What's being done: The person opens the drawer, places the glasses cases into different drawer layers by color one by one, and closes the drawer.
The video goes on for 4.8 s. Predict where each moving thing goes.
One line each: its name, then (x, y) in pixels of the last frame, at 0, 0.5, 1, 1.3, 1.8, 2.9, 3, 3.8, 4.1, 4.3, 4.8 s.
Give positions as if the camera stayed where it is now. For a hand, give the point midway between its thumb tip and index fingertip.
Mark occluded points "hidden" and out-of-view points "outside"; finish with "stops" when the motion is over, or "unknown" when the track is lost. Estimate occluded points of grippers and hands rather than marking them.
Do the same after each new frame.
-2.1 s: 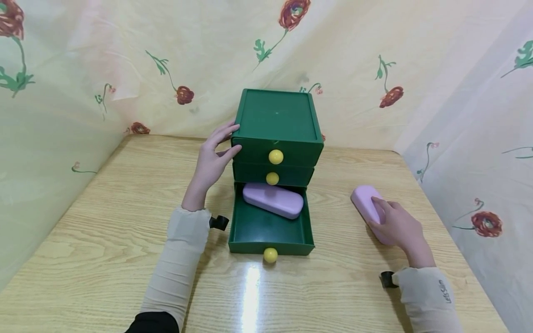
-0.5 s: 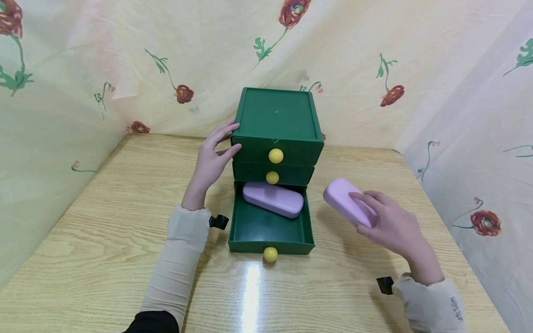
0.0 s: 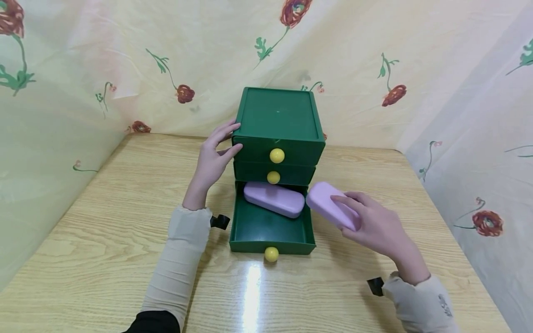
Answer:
purple glasses case: (334, 206) (319, 208) (299, 209) (288, 210) (275, 210) (268, 216) (267, 216) (266, 219) stops
right hand: (346, 213) (331, 216) (312, 217) (300, 217) (286, 215) (277, 221) (276, 223) (274, 226) stops

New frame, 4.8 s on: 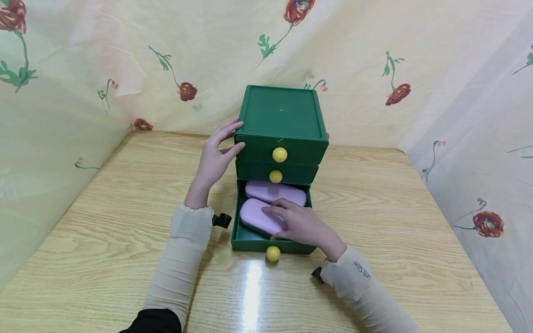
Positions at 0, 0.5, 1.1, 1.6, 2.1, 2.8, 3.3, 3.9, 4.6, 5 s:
purple glasses case: (268, 219) (269, 219) (269, 219) (270, 219) (268, 210) (270, 203) stops
green drawer with yellow knob: (274, 229) (274, 229) (274, 229) (274, 229) (271, 219) (271, 212) stops
right hand: (276, 225) (278, 222) (280, 226) (280, 229) (279, 220) (279, 211) (280, 210) (280, 221) (283, 230) (285, 233)

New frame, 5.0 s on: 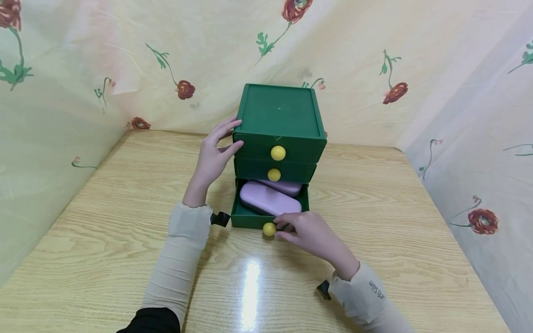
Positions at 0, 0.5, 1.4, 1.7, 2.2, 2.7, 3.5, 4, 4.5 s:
green drawer with yellow knob: (271, 208) (271, 208) (270, 209) (271, 209) (270, 208) (270, 204) (270, 198) (270, 195) (271, 193)
right hand: (283, 231) (282, 233) (281, 236) (278, 235) (277, 233) (277, 223) (277, 213) (278, 208) (278, 204)

